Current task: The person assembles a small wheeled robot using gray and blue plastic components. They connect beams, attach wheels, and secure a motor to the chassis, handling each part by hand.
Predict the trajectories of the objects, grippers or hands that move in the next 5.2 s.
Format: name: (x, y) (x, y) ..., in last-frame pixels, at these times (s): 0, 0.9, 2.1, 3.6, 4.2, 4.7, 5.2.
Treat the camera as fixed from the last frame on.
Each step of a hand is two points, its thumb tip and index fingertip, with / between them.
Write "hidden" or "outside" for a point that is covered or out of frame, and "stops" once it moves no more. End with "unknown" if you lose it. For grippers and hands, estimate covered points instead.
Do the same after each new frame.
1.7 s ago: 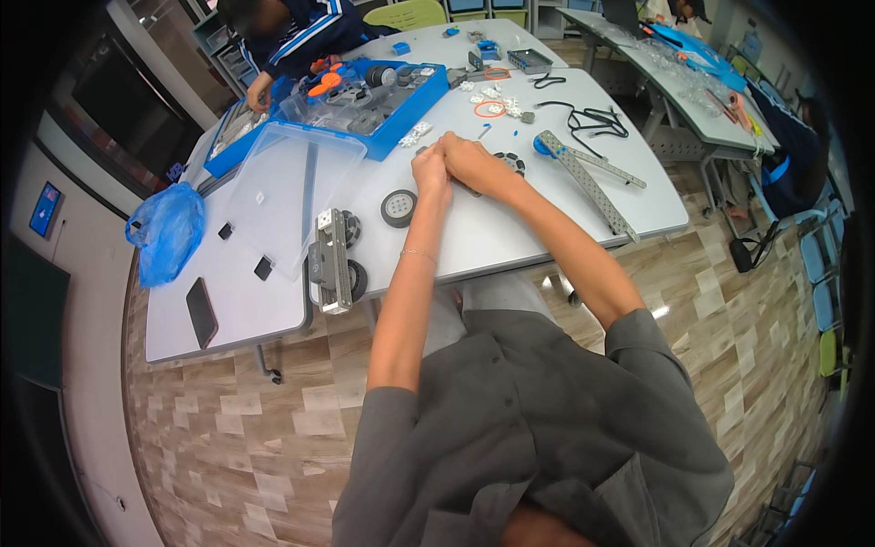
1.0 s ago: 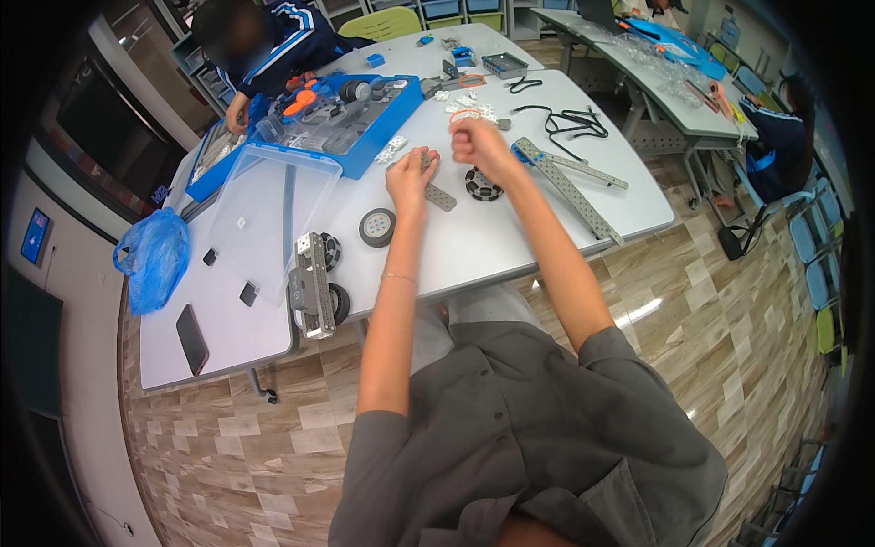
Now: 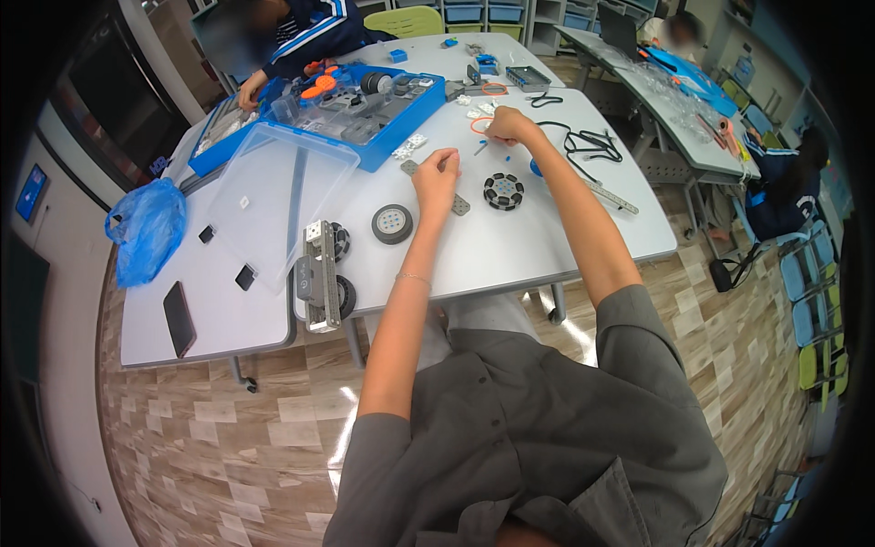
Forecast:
gray perforated beam chassis: (320, 275) (320, 275) (320, 275) (448, 424) (467, 446) (412, 370) (415, 350)
gray motor block: (305, 278) (305, 278) (305, 278) (472, 396) (503, 421) (479, 248) (416, 232)
rubber tire wheel with blue hub: (344, 295) (344, 295) (344, 295) hidden hidden hidden (429, 390)
black and gray omni wheel: (339, 242) (339, 242) (339, 242) (410, 472) (425, 504) (328, 398) (344, 343)
left hand: (455, 157)/(455, 154) (462, 172)/(464, 167) (345, 303)/(290, 285) (451, 411)/(459, 375) (465, 426)/(482, 411) (440, 399)/(410, 323) (410, 361)/(419, 313)
right hand: (486, 138)/(497, 139) (503, 162)/(500, 152) (385, 258)/(373, 241) (476, 398)/(454, 377) (503, 405)/(493, 405) (502, 238)/(476, 230) (423, 233)/(424, 210)

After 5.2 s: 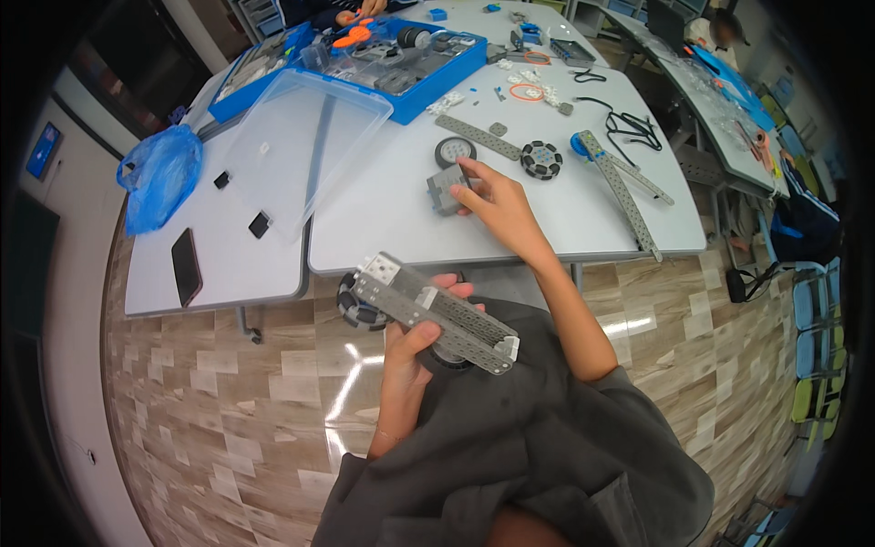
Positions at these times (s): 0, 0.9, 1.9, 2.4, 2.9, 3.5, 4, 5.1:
gray perforated beam chassis: (437, 315) (504, 287) (540, 253) (545, 254) (535, 257) (593, 241) (601, 265) (571, 270)
gray motor block: (448, 190) (424, 201) stops
rubber tire wheel with blue hub: (446, 358) (491, 347) (508, 322) (508, 332) (507, 327) (451, 332) (376, 266) (398, 223)
black and gray omni wheel: (361, 301) (467, 275) (500, 237) (499, 248) (485, 240) (560, 211) (601, 184) (566, 193)
left hand: (431, 326)/(444, 276) (500, 330)/(483, 290) (540, 336)/(509, 296) (535, 340)/(506, 305) (526, 351)/(494, 298) (481, 352)/(438, 304) (365, 254)/(351, 235) (465, 275)/(456, 251)
right hand: (455, 192)/(457, 169) (488, 311)/(486, 266) (523, 273)/(510, 256) (515, 286)/(516, 250) (508, 284)/(511, 240) (561, 249)/(577, 231) (612, 221)/(570, 222) (583, 228)/(535, 234)

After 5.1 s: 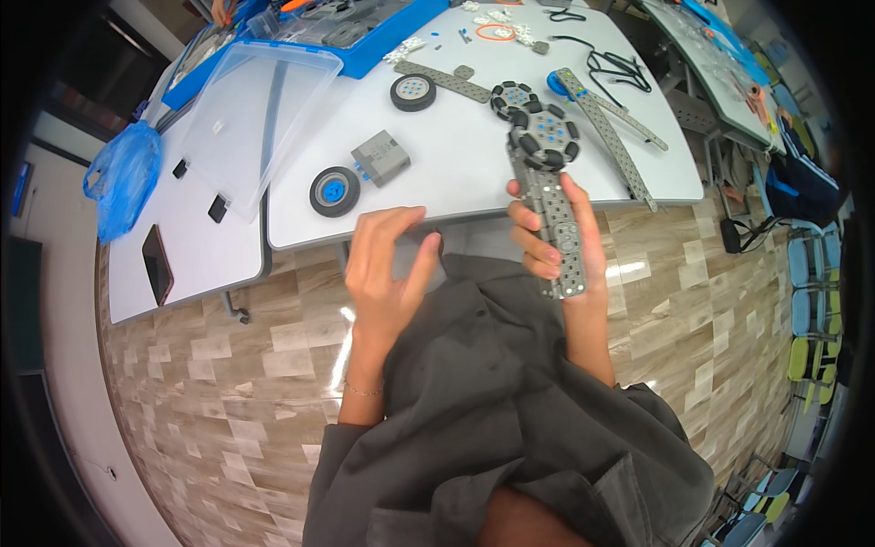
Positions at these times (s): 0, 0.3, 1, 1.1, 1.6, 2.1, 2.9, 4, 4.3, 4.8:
gray perforated beam chassis: (552, 226) (514, 237) (458, 242) (449, 245) (356, 257) (337, 282) (332, 281) (399, 271) (442, 265) (499, 290)
black and gray omni wheel: (543, 137) (507, 148) (493, 169) (487, 170) (309, 188) (280, 211) (277, 212) (348, 208) (400, 204) (464, 237)
thin metal axle shaft: hidden hidden (482, 263) (481, 268) (513, 216) (529, 233) (550, 258) (497, 51) stops
left hand: (431, 237)/(418, 212) (445, 215)/(460, 193) (412, 192)/(451, 196) (432, 195)/(459, 193) (319, 253)/(355, 178) (290, 278)/(330, 194) (284, 262)/(333, 198) (365, 238)/(416, 207) (438, 239)/(436, 204) (493, 292)/(448, 273)
right hand: (566, 175)/(509, 185) (530, 181)/(467, 195) (493, 195)/(448, 224) (474, 212)/(447, 255) (511, 195)/(477, 200) (497, 283)/(488, 290) (528, 238)/(511, 240) (530, 48)/(527, 46) (485, 202)/(465, 182) (500, 227)/(481, 205)

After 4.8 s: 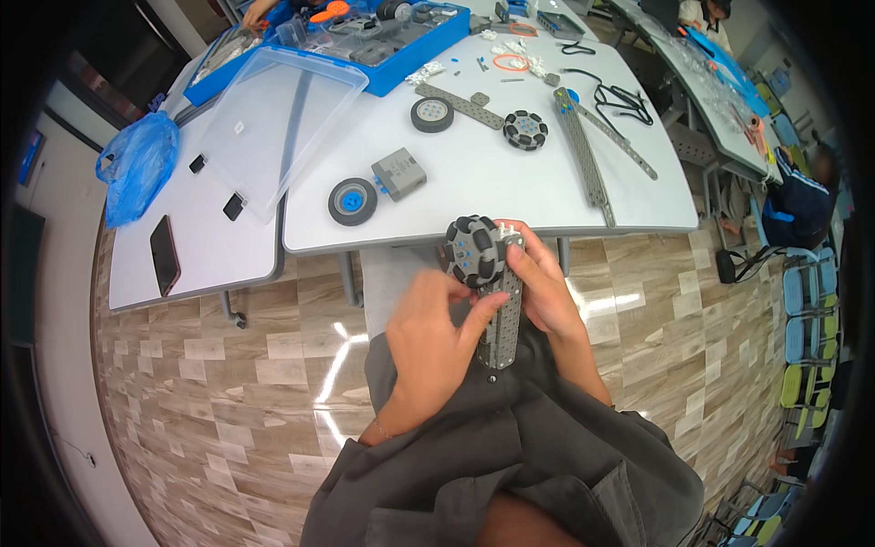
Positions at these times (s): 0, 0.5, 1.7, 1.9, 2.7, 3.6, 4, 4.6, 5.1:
gray perforated beam chassis: (503, 304) (484, 320) (491, 321) (492, 320) (503, 323) (474, 305) (481, 311) (505, 279) (492, 123)
black and gray omni wheel: (473, 252) (444, 281) (457, 296) (458, 295) (460, 293) hidden hidden (475, 276) (433, 78)
left hand: (497, 304)/(456, 285) (417, 261)/(446, 244) (455, 272)/(462, 271) (453, 270)/(461, 270) (454, 273)/(469, 273) (463, 276)/(479, 280) (467, 279)/(484, 283) (461, 253)/(485, 244) (428, 41)/(447, 48)
right hand: (507, 244)/(490, 223) (456, 287)/(461, 267) (458, 284)/(466, 287) (460, 284)/(465, 284) (465, 314)/(480, 281) (474, 325)/(471, 280) (477, 324)/(476, 287) (479, 315)/(497, 257) (427, 89)/(456, 73)

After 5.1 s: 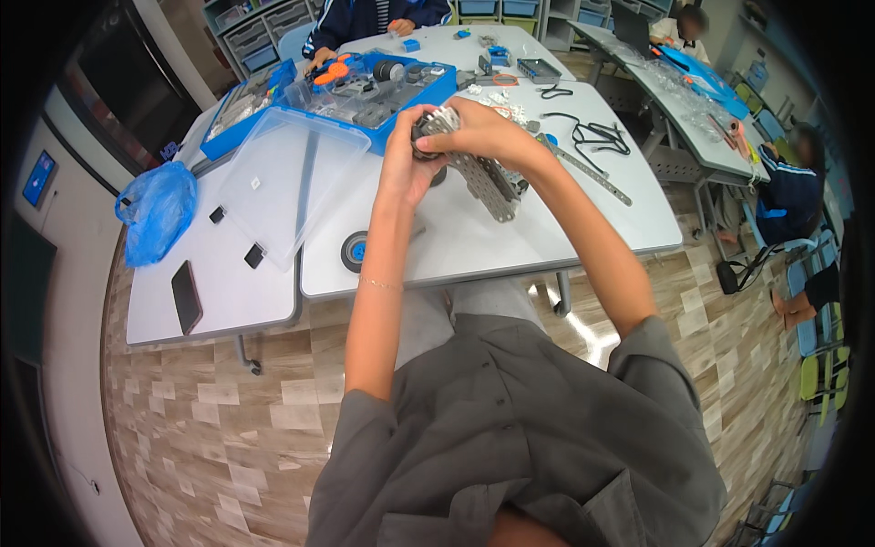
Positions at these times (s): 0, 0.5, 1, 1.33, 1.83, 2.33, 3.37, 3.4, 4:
gray perforated beam chassis: (479, 175) (457, 152) (458, 155) (469, 160) (437, 170) (446, 182) (509, 252) (511, 258) (549, 302)
black and gray omni wheel: (425, 138) (410, 136) (413, 140) (406, 144) hidden hidden (457, 203) (460, 209) (499, 267)
left hand: (419, 105)/(436, 109) (400, 110)/(410, 112) (402, 115)/(411, 115) (395, 115)/(414, 116) (417, 146)/(430, 146) (422, 155)/(436, 156) (426, 207)/(445, 183) (428, 216)/(444, 189) (492, 279)/(479, 240)
right hand: (420, 149)/(445, 132) (405, 144)/(418, 136) (408, 147)/(425, 131) (415, 167)/(418, 124) (439, 191)/(430, 150) (451, 197)/(437, 161) (475, 173)/(462, 201) (484, 178)/(465, 208) (514, 216)/(489, 249)

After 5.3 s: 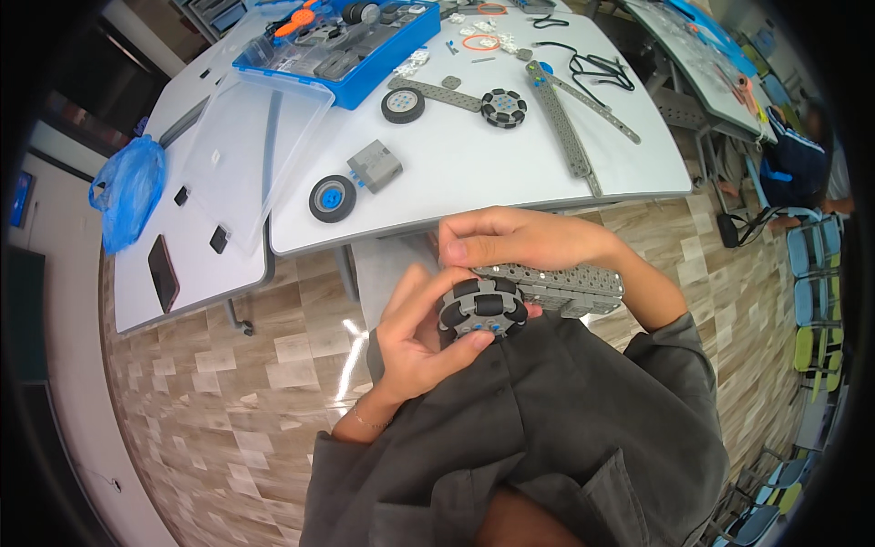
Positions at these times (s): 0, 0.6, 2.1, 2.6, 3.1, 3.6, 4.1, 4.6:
gray perforated beam chassis: (550, 287) (485, 274) (483, 295) (477, 295) (508, 304) (525, 294) stops
black and gray omni wheel: (481, 310) (435, 283) (439, 280) (431, 278) (438, 273) (418, 267) (302, 190) (306, 163)
left hand: (491, 337)/(469, 272) (484, 300)/(429, 233) (463, 268)/(463, 255) (448, 254)/(457, 256) (407, 240)/(437, 247) (380, 236)/(422, 237) (281, 167)/(296, 156) (285, 142)/(307, 140)
right hand: (447, 250)/(460, 271) (452, 276)/(459, 239) (453, 314)/(468, 266) (449, 323)/(469, 274) (486, 286)/(497, 245) (521, 233)/(491, 220) (517, 222)/(489, 217) (529, 223)/(499, 220)

